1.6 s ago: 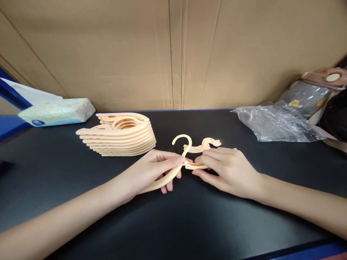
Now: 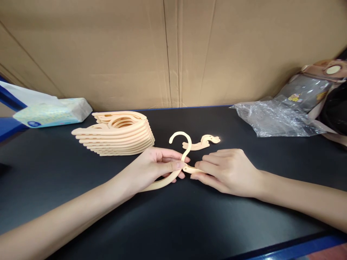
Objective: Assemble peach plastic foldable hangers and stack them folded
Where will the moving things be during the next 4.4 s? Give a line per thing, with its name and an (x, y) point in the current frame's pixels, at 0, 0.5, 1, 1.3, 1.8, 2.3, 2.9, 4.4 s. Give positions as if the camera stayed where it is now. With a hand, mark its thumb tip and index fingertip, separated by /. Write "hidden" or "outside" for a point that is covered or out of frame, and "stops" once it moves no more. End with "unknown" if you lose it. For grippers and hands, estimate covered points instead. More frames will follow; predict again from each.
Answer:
peach hanger half with hook: (176, 172) (176, 172) (177, 173) (177, 173) (178, 175) (177, 176) (212, 178) (225, 170)
peach hanger folding arm: (198, 171) (199, 172) (201, 171) (203, 170) (201, 153) (192, 145) (198, 143) (210, 149)
left hand: (189, 163)/(192, 162) (188, 162)/(194, 162) (189, 165)/(195, 163) (189, 164)/(194, 164) (188, 169)/(193, 175) (188, 169)/(194, 171) (184, 175)/(194, 176) (182, 172)/(194, 167)
right hand: (194, 173)/(204, 173) (194, 174)/(207, 174) (194, 172)/(206, 174) (194, 172)/(206, 173) (193, 167)/(200, 158) (197, 165)/(188, 160) (201, 154)/(207, 157) (216, 141)/(221, 140)

